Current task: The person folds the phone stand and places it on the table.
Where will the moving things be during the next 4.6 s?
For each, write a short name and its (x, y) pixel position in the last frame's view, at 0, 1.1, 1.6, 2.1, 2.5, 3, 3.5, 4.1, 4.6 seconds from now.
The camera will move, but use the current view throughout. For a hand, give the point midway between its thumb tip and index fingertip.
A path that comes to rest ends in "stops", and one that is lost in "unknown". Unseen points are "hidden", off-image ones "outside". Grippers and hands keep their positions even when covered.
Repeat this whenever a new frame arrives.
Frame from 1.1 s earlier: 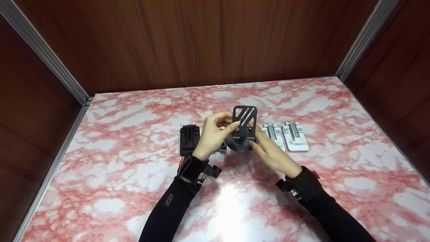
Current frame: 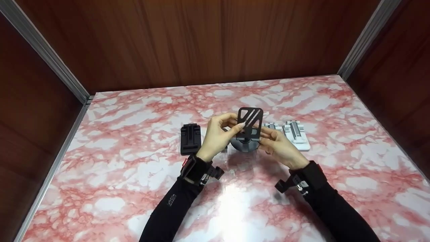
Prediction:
left hand: (247, 120) (246, 121) (246, 124) (246, 127) (248, 130) (248, 130) (250, 120) (251, 123) (250, 124)
right hand: (259, 130) (259, 132) (260, 131) (265, 127) (269, 120) (271, 118) (269, 120) (266, 119) (264, 123)

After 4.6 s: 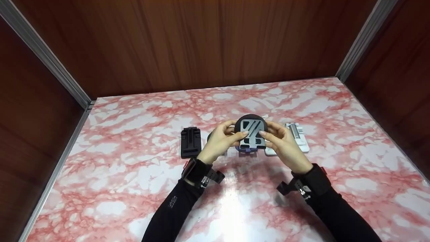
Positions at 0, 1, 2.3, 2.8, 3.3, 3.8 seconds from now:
dark gray folding phone stand with slotted plate: (251, 131) (251, 133) (220, 125) (177, 131) (161, 144) (161, 148)
left hand: (249, 127) (249, 129) (219, 120) (176, 125) (160, 139) (159, 141)

